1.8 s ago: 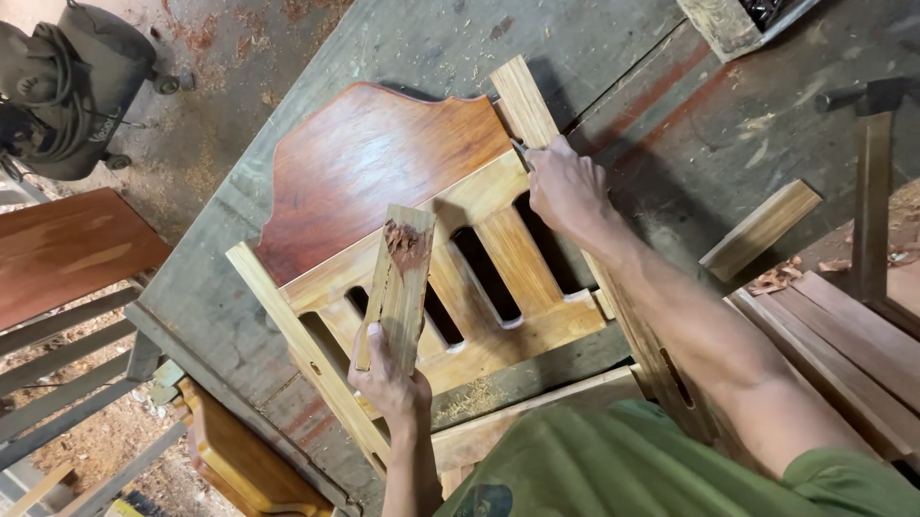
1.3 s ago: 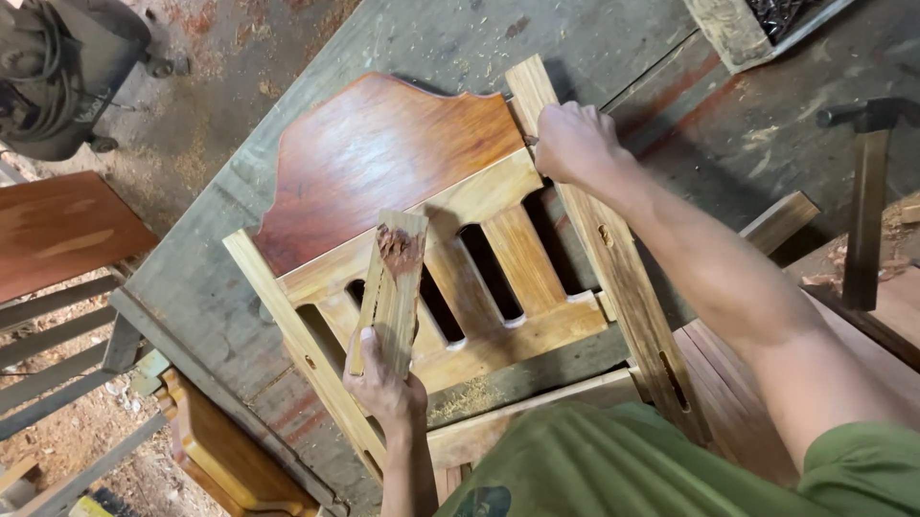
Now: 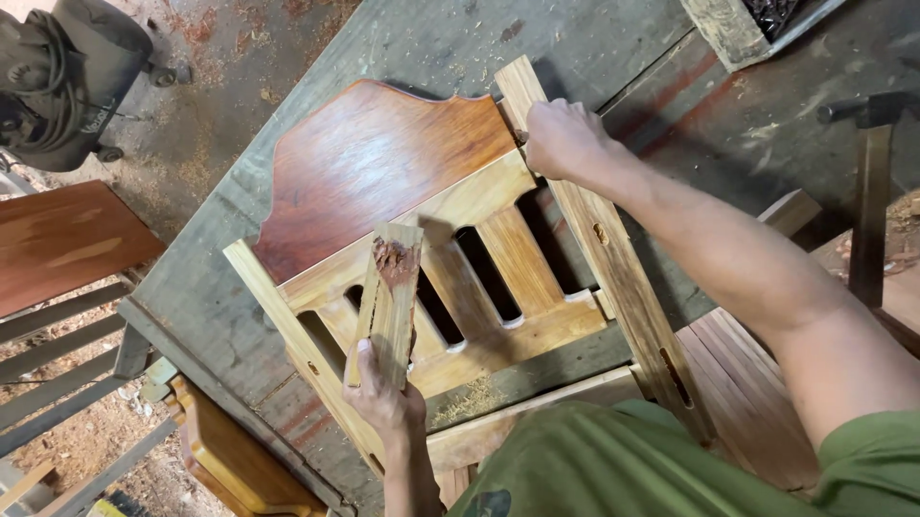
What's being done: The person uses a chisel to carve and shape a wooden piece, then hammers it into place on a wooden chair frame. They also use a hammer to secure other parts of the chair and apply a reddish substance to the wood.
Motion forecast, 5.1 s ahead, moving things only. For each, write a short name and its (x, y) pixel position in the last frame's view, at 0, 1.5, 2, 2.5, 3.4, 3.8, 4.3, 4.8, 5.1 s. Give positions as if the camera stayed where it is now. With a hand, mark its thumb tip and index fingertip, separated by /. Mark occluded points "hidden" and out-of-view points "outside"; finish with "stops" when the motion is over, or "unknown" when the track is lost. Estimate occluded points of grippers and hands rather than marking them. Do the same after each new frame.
wooden board with reddish putty: (385, 304) (387, 311) (383, 321) (380, 319) (381, 321) (380, 320) (376, 329) stops
blue-handled chisel: (523, 138) hidden hidden hidden hidden hidden (549, 167) (518, 156) (518, 133)
left hand: (385, 368)/(367, 356) (390, 370)/(373, 347) (374, 365)/(380, 364) (385, 397)/(357, 361) (378, 392)/(355, 362) (382, 383)/(356, 361) (345, 367)/(360, 367) (354, 368)/(366, 366) (363, 370)/(379, 380)
right hand: (557, 142)/(547, 141) (532, 141)/(526, 148) (492, 137)/(491, 117) (518, 114)/(522, 137) (523, 113)/(518, 103) (502, 127)/(496, 147) (549, 180)/(547, 147) (517, 169)/(516, 148) (520, 153)/(519, 122)

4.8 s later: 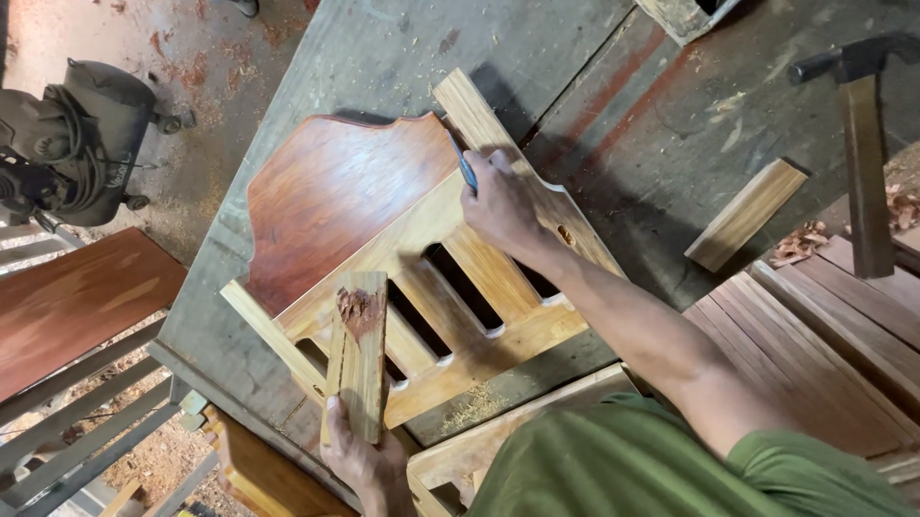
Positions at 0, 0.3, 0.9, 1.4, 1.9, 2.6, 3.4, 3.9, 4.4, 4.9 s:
wooden board with reddish putty: (356, 356) (354, 359) (357, 356) (358, 357) (360, 359) (442, 372) (714, 180) (642, 142) stops
blue-handled chisel: (467, 171) (463, 148) (482, 170) (486, 184) (471, 204) (609, 387) (770, 228) (702, 155) (701, 124) (740, 130)
left hand: (328, 401)/(345, 395) (336, 402)/(356, 408) (332, 401)/(342, 385) (336, 400)/(344, 380) (337, 403)/(346, 384) (414, 414)/(444, 381) (414, 501)/(393, 513) (430, 500)/(434, 507) (465, 512)/outside (599, 389)/(582, 365)
right hand: (467, 185)/(465, 163) (468, 168)/(463, 137) (485, 188)/(478, 156) (484, 196)/(480, 161) (470, 217)/(459, 189) (576, 392)/(573, 385) (735, 217)/(748, 210) (671, 167)/(694, 156) (719, 132)/(702, 118) (841, 185)/(891, 163)

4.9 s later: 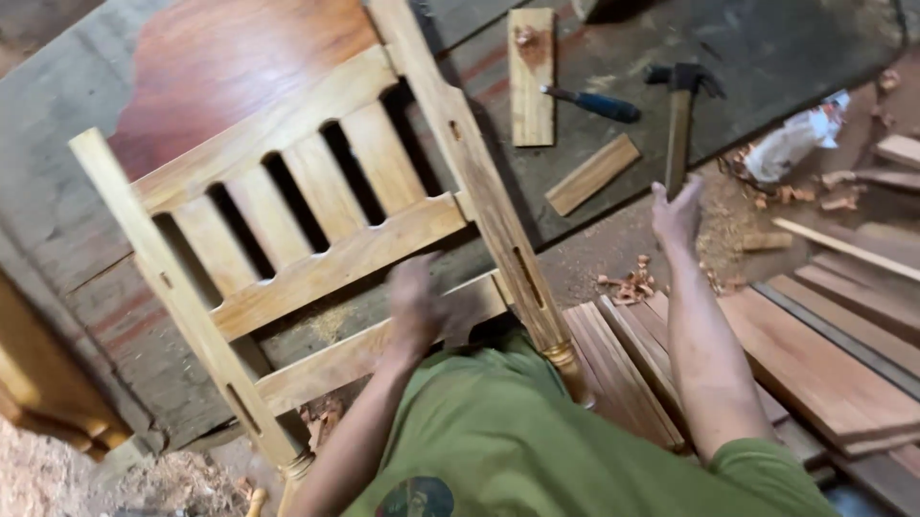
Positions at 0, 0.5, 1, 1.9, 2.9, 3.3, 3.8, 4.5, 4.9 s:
claw hammer with wooden handle: (678, 136) (762, 235) (636, 262) (619, 246) (596, 268) (603, 199) (536, 64) (488, 72) (503, 96)
small flat wooden block: (592, 175) (590, 182) (513, 188) (513, 190) (500, 205) (442, 59) (420, 35) (437, 49) (469, 130)
left hand: (444, 288)/(435, 250) (561, 217)/(565, 169) (499, 168)/(512, 172) (511, 174)/(506, 168) (494, 191)/(498, 177) (432, 32)/(427, 37) (411, 36)/(419, 35) (423, 26)/(410, 29) (410, 53)/(395, 49)
right hand: (658, 184)/(689, 176) (693, 269)/(709, 267) (620, 278)/(613, 300) (606, 262)/(600, 284) (587, 277)/(593, 270) (595, 218)/(604, 236) (526, 76)/(524, 91) (475, 90)/(480, 105) (495, 106)/(505, 125)

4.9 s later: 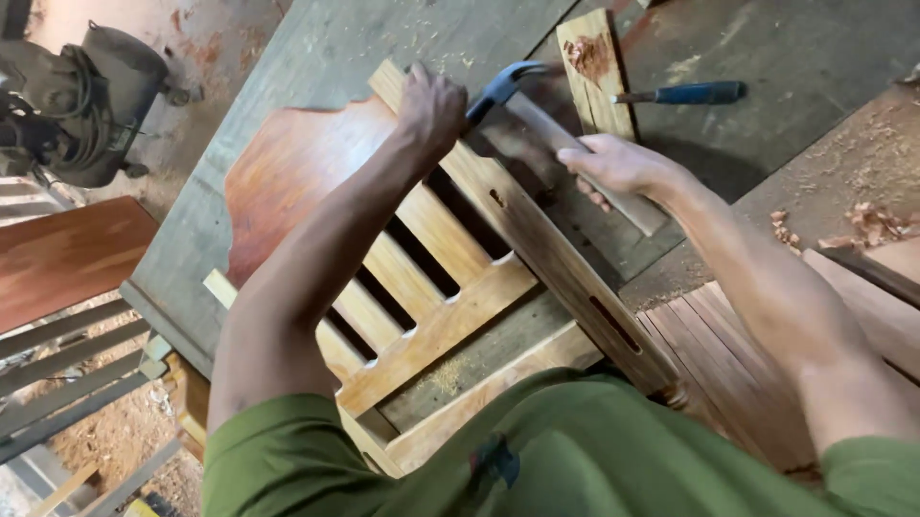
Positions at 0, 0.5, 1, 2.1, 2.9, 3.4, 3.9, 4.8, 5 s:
wooden chair frame with slatted back: (388, 297) (388, 297) (388, 297) (388, 297) (388, 297) (376, 285) (353, 240) (376, 229) (376, 229)
claw hammer with wooden handle: (568, 148) (765, 323) (756, 346) (780, 341) (637, 270) (606, 289) (589, 200) (465, 458) (436, 427)
small flat wooden block: (537, 178) (601, 271) (599, 280) (597, 276) (349, 493) (371, 484) (376, 462) (350, 394) (353, 394)
left hand: (459, 113)/(444, 114) (585, 252)/(583, 246) (582, 265)/(577, 255) (580, 243)/(598, 235) (374, 498)/(359, 504) (393, 496)/(376, 485) (394, 472)/(383, 465) (341, 395)/(343, 394) (351, 399)/(351, 394)
right hand: (560, 155)/(576, 170) (756, 334)/(761, 345) (750, 349)/(753, 366) (764, 343)/(771, 362) (618, 293)/(623, 269) (581, 318)/(592, 296) (574, 225)/(574, 208) (458, 480)/(473, 441) (430, 443)/(432, 425)

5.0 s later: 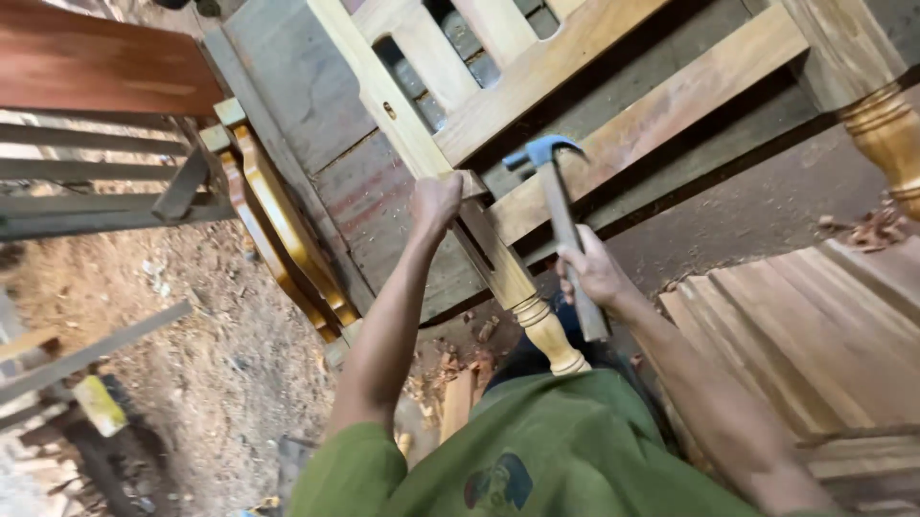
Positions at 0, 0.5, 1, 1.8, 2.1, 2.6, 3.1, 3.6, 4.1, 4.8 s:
claw hammer with wooden handle: (566, 233) (557, 205) (551, 204) (525, 220) (544, 221) (540, 219) (471, 166) (496, 110) (466, 158) (514, 106)
small flat wooden block: (469, 185) (470, 190) (465, 189) (482, 185) (485, 161) (351, 56) (354, 94) (378, 106) (375, 121) (382, 92)
left hand: (473, 181)/(458, 194) (465, 183)/(441, 200) (465, 178)/(447, 198) (495, 210)/(478, 164) (484, 178)/(482, 156) (350, 61)/(342, 41) (384, 75)/(356, 69) (395, 94)/(378, 89) (391, 111)/(372, 97) (402, 86)/(383, 75)
right hand: (558, 246)/(557, 236) (552, 211)/(552, 212) (538, 213)/(539, 223) (507, 229)/(508, 228) (531, 235)/(535, 235) (518, 241)/(529, 237) (461, 179)/(462, 183) (487, 129)/(488, 135) (452, 171)/(466, 173) (506, 113)/(510, 128)

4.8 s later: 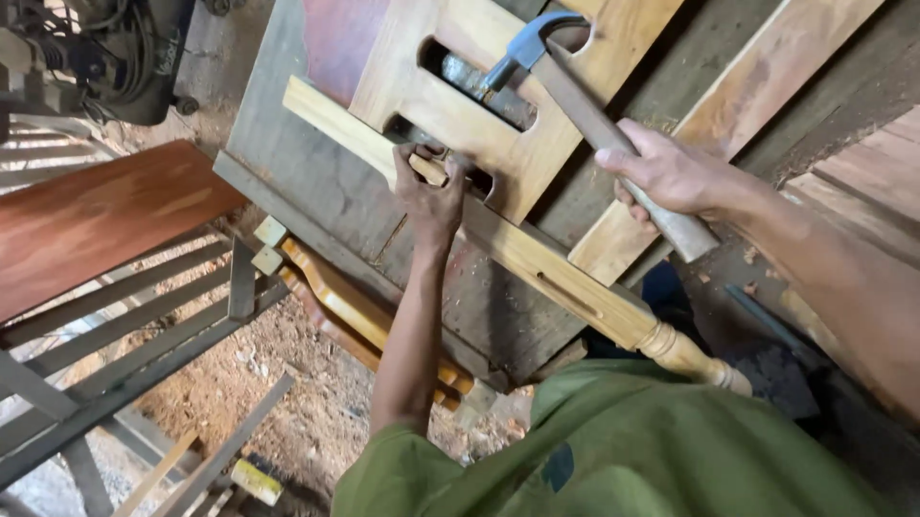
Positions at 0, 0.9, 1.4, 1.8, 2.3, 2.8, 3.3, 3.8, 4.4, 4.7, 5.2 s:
claw hammer with wooden handle: (604, 136) (552, 205) (549, 209) (549, 225) (728, 274) (660, 288) (637, 286) (652, 282) (684, 272) (817, 239) outside
small flat wooden block: (430, 169) (432, 200) (429, 204) (428, 206) (518, 259) (546, 282) (537, 290) (536, 295) (535, 292) (549, 313) hidden
left hand: (448, 153)/(425, 151) (445, 181)/(422, 180) (443, 187)/(419, 186) (439, 187)/(416, 186) (556, 236)/(523, 232) (557, 271)/(541, 281) (561, 281)/(540, 278) (549, 286)/(533, 291) (549, 278)/(534, 279) (581, 296)/(566, 316) (469, 279)/(444, 300)
right hand: (599, 151)/(603, 160) (556, 222)/(562, 226) (557, 223)/(562, 229) (552, 246)/(557, 244) (730, 315)/(722, 296) (661, 310)/(659, 303) (631, 296)/(632, 300) (643, 285)/(649, 287) (673, 286)/(677, 285) (812, 287)/(813, 272) outside

